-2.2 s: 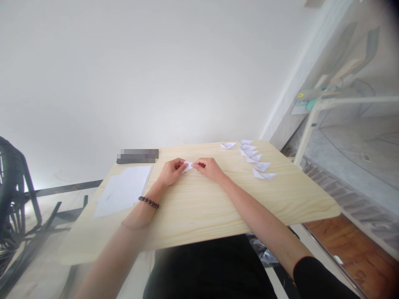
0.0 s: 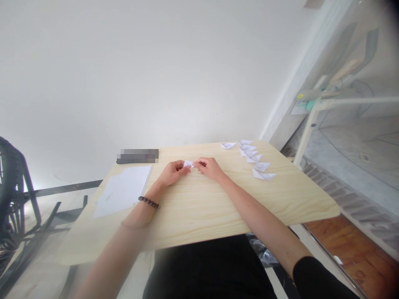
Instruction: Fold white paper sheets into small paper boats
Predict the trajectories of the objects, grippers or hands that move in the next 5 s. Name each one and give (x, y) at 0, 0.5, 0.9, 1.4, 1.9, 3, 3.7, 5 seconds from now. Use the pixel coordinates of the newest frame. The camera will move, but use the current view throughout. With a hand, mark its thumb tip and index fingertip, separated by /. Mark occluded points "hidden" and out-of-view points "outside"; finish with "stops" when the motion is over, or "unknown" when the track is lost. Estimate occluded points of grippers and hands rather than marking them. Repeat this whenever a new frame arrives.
left hand: (189, 168)/(189, 172) (188, 166)/(190, 166) (186, 163)/(186, 165) (188, 165)/(187, 167) (188, 165)/(187, 167) (187, 163)/(190, 171) (187, 164)/(190, 170) (190, 169)/(190, 164)

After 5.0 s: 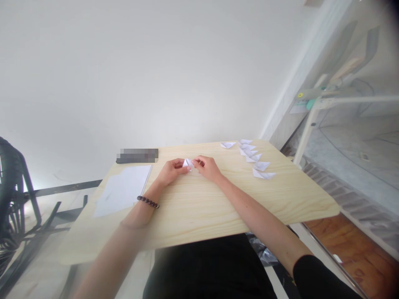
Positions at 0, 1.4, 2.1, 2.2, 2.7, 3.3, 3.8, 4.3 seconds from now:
right hand: (193, 163)/(193, 165) (193, 164)/(192, 167) (193, 164)/(193, 166) (193, 165)/(192, 166) (193, 164)/(192, 166) (192, 166)/(194, 170) (191, 168)/(194, 172) (190, 171)/(191, 173)

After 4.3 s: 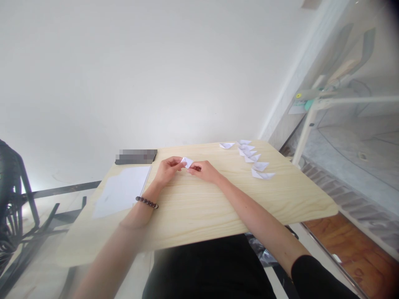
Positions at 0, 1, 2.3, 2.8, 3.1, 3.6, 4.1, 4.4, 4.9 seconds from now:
left hand: (186, 164)/(185, 162) (185, 162)/(187, 164) (187, 164)/(188, 163) (188, 169)/(188, 169) (189, 169)/(189, 169) (189, 170)/(189, 170) (187, 165)/(188, 168) (186, 164)/(189, 164) (186, 163)/(187, 163)
right hand: (189, 171)/(190, 174) (189, 174)/(191, 178) (191, 166)/(194, 172) (192, 165)/(193, 172) (193, 163)/(192, 171) (192, 165)/(192, 173) stops

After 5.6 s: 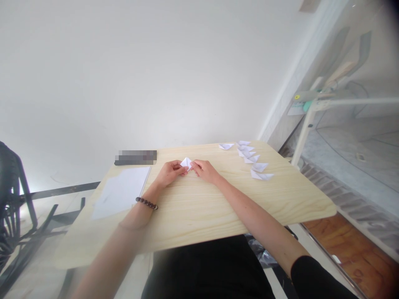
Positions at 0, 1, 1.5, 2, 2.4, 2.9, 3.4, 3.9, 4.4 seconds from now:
white folded paper boat: (186, 163) (187, 165) (185, 169) (188, 173) (188, 170) (186, 161) (186, 164) stops
left hand: (188, 169)/(187, 168) (184, 163)/(185, 166) (185, 164)/(186, 166) (188, 168)/(189, 169) (187, 165)/(188, 166) (177, 157)/(180, 158) (183, 161)/(184, 161) (182, 164)/(186, 163) (185, 170)/(187, 167)
right hand: (192, 164)/(192, 171) (191, 166)/(191, 173) (190, 169)/(190, 175) (192, 168)/(191, 170) (193, 165)/(192, 168) (197, 159)/(194, 160) (196, 165)/(189, 164) (192, 167)/(188, 167) (191, 169)/(186, 169)

